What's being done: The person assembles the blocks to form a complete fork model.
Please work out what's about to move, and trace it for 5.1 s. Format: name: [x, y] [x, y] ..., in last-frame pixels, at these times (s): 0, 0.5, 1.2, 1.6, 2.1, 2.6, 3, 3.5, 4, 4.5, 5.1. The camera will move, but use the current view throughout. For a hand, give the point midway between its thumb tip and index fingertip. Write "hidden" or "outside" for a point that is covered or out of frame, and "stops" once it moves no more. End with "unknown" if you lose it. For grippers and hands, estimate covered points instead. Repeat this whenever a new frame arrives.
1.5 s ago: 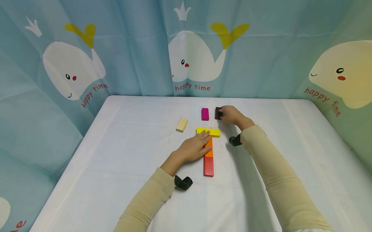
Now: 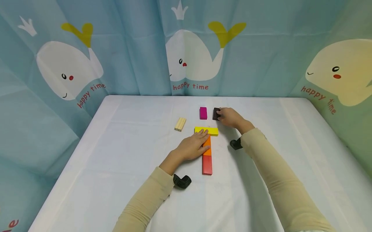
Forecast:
right hand: [225, 115] [224, 117] [224, 118] [224, 120] [224, 121] stops

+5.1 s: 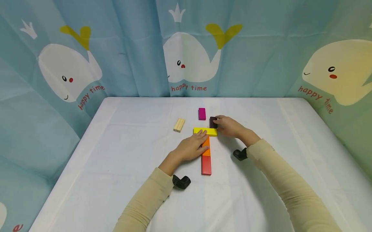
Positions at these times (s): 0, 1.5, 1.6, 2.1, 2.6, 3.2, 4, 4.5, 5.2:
right hand: [222, 125] [223, 125] [223, 126] [224, 124] [223, 122] [218, 131] [213, 141] stops

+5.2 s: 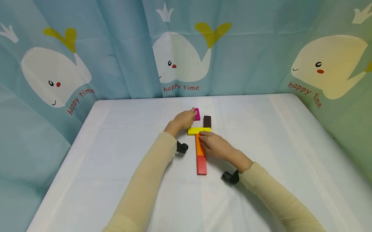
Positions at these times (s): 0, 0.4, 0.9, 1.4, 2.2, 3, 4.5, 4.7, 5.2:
magenta block: [196, 114] [197, 115] [198, 116] [198, 118] [198, 120] stops

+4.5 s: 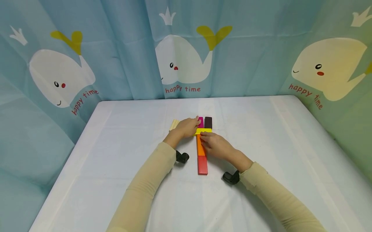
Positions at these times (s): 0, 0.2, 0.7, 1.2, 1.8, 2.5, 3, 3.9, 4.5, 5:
natural wood block: [174, 125] [174, 125] [174, 125] [175, 126] [175, 126] [175, 126] [177, 126] [180, 124] [184, 123] [187, 122]
left hand: [207, 124] [207, 123] [206, 120] [197, 120] [185, 124] [183, 127] [184, 127] [187, 125] [191, 125] [194, 124]

